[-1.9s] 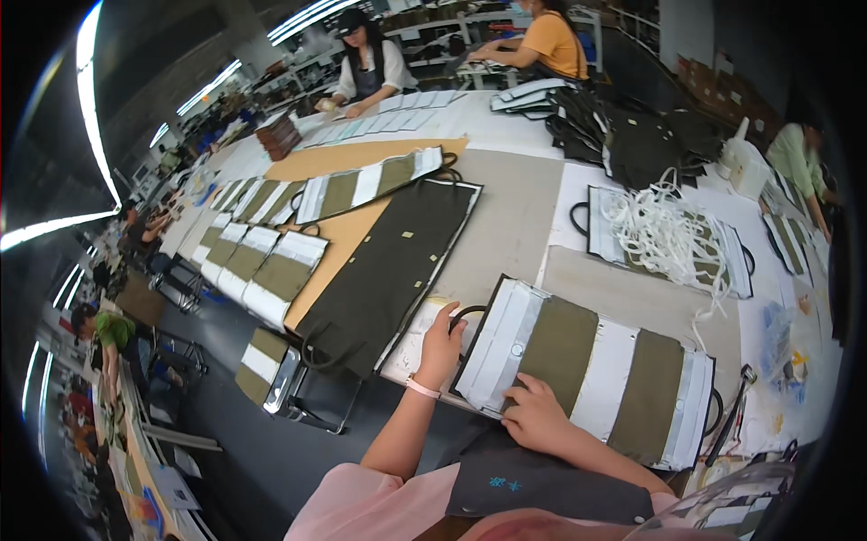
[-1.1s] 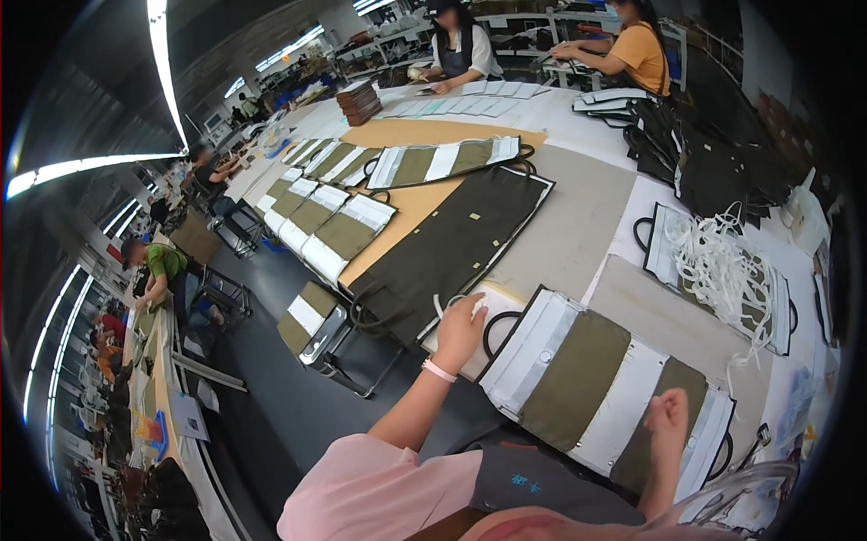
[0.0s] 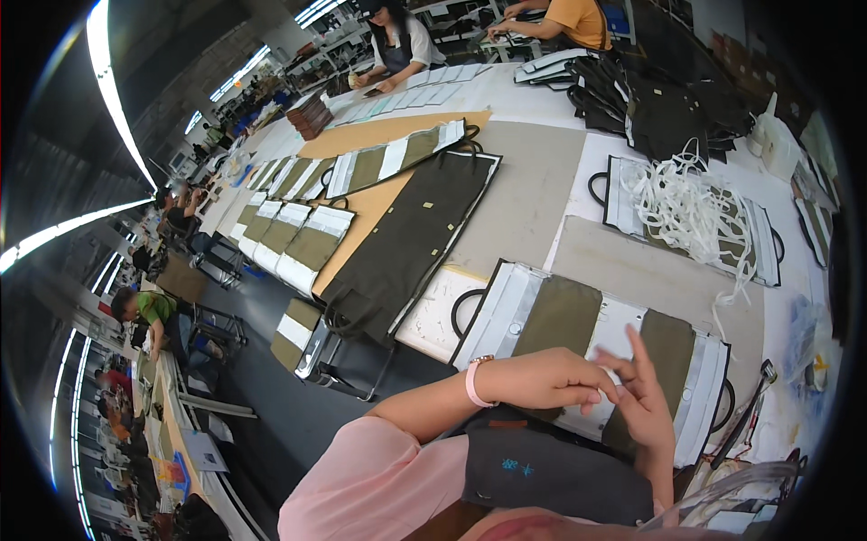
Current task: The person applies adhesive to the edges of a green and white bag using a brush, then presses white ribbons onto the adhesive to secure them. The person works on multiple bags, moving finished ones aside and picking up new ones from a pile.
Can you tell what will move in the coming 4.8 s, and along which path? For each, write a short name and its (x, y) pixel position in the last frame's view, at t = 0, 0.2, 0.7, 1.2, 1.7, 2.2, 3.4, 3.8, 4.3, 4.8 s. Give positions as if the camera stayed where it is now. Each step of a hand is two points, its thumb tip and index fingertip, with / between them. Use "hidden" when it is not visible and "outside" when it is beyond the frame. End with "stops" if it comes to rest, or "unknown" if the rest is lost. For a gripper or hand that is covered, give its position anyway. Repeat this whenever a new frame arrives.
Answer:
white ribbon strip: (538, 394) (573, 419) (620, 328) (621, 362) (624, 392) (713, 383) (586, 315) (586, 314) (590, 318) (592, 320)
left hand: (594, 393)/(611, 388) (573, 369)/(585, 360) (500, 291)/(505, 290) (535, 314)/(543, 312) (462, 297)/(470, 296) (472, 304)/(477, 280) (518, 328)/(521, 299) (517, 328)/(518, 296) stops
right hand: (623, 379)/(634, 335) (607, 396)/(596, 393) (715, 366)/(711, 346) (709, 393)/(721, 361) (603, 384)/(597, 387) (730, 411)/(728, 404) (538, 296)/(542, 303) stops

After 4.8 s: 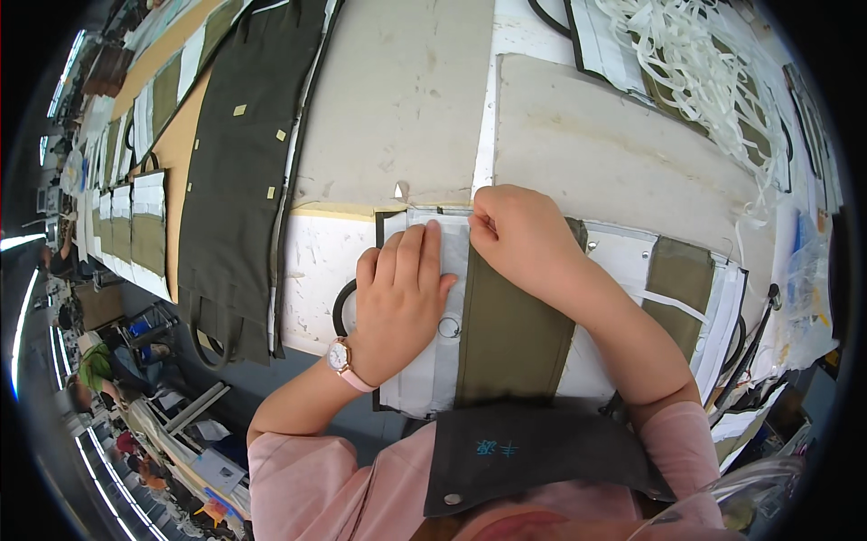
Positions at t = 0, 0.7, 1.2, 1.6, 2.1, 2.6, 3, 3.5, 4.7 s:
white ribbon strip: (580, 257) (589, 256) (593, 258) (593, 257) (608, 251) (615, 246) (614, 245) (614, 246) (610, 232)
left hand: (445, 279)/(432, 226) (438, 280)/(435, 221) (443, 274)/(446, 220) (477, 272)/(458, 215) (494, 280)/(461, 214) (489, 283)/(461, 217) (492, 283)/(468, 214) (498, 286)/(489, 218) (536, 300)/(537, 222)
right hand: (479, 222)/(492, 226) (517, 229)/(536, 236) (515, 220)/(532, 228) (509, 218)/(529, 225) (556, 232)/(575, 240) (584, 238)/(601, 246) (582, 228)/(597, 241) (579, 227)/(591, 238) (608, 238)/(615, 246)

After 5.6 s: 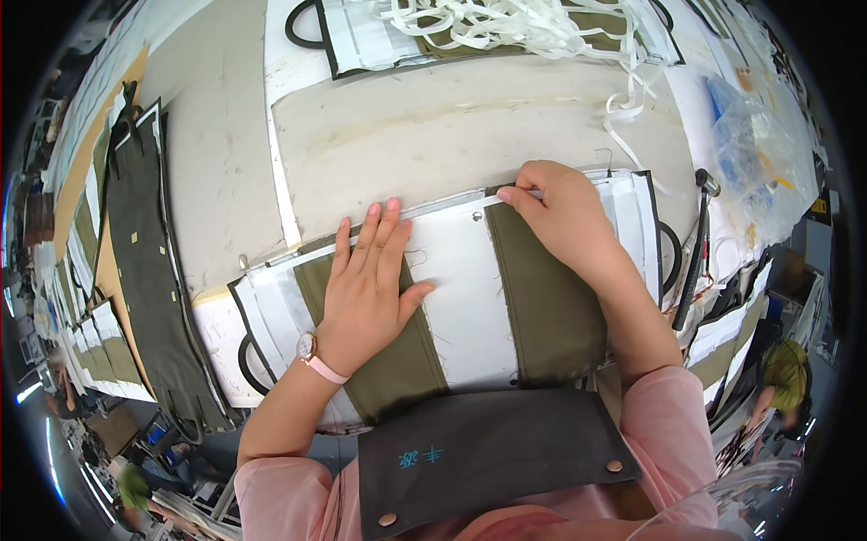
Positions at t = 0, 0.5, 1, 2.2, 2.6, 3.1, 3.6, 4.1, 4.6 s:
left hand: (429, 286)/(404, 219) (420, 281)/(405, 222) (415, 253)/(431, 211) (509, 243)/(513, 188) (514, 241)/(515, 192) (522, 238)/(547, 188) (542, 220)/(558, 188) (545, 216)/(571, 183) (526, 232)/(545, 190)
right hand: (505, 194)/(527, 201) (501, 194)/(524, 199) (558, 188)/(574, 189) (575, 185)/(593, 189) (588, 182)/(599, 184) (580, 179)/(592, 179) (609, 180)/(615, 185) (623, 176)/(630, 175) (572, 217)/(587, 178)

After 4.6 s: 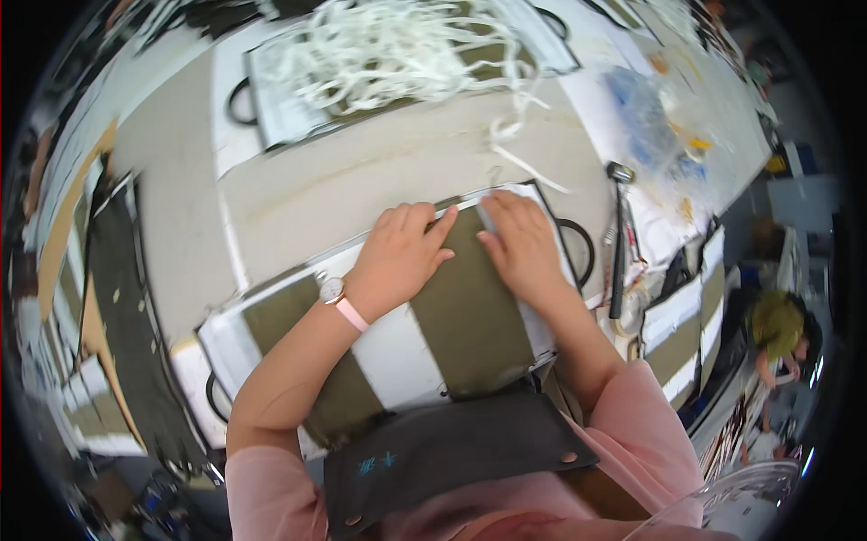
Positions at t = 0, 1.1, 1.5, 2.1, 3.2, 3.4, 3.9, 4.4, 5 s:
green and white striped bag panel: (379, 314) (405, 324) (394, 325) (399, 323) (403, 322) (405, 321) (407, 320) stops
left hand: (442, 257)/(451, 216) (226, 305)/(220, 292) (241, 334)/(229, 314) (229, 330)/(224, 317) (239, 329)/(220, 302) (251, 333)/(225, 303) (257, 334)/(235, 301) (252, 333)/(229, 303) (250, 323)/(230, 299)
right hand: (484, 236)/(490, 198) (247, 287)/(241, 284) (250, 288)/(243, 285) (252, 298)/(232, 298) (254, 302)/(248, 302) (256, 290)/(250, 288) (254, 287)/(249, 287) (271, 306)/(258, 299) (262, 304)/(255, 299)

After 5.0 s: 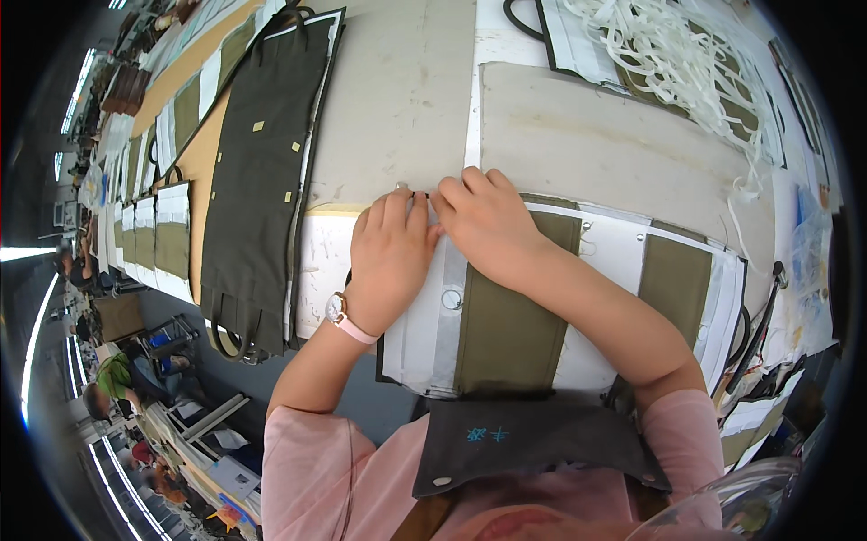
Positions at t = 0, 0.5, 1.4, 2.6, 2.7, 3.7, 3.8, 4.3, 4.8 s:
left hand: (435, 230)/(427, 193) (455, 245)/(456, 204) (457, 246)/(466, 208) (489, 247)/(488, 207) (490, 247)/(488, 207) (494, 247)/(491, 202) (495, 247)/(495, 201) (496, 248)/(504, 203) (497, 246)/(504, 203)
right hand: (461, 217)/(456, 208) (470, 196)/(472, 194) (504, 201)/(495, 196) (531, 203)/(527, 195) (530, 203)/(525, 197) (546, 208)/(547, 204) (547, 207)/(548, 204) (542, 200)/(543, 196) (532, 205)/(524, 201)

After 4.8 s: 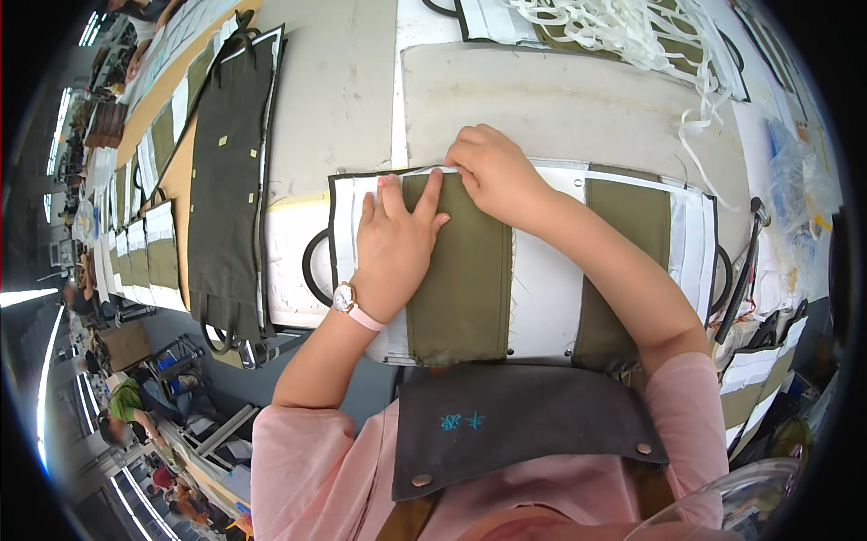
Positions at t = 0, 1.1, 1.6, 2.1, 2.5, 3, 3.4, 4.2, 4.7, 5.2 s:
green and white striped bag panel: (547, 261) (547, 259) (546, 260) (545, 258) (544, 258) (542, 260) (536, 263) (538, 264) (537, 263) (528, 268)
left hand: (438, 215)/(437, 172) (462, 213)/(466, 175) (457, 211)/(453, 172) (481, 217)/(478, 177) (492, 215)/(490, 174) (482, 208)/(471, 168) (495, 207)/(483, 165) (509, 195)/(510, 165) (549, 217)/(528, 165) (479, 182)/(474, 171)
right hand: (466, 171)/(457, 168) (489, 171)/(484, 167) (500, 195)/(506, 196) (510, 164)/(503, 160) (506, 172)/(502, 172) (514, 188)/(505, 177) (506, 203)/(502, 195) (560, 182)/(552, 171) (573, 189)/(565, 179) (579, 171)/(577, 165)

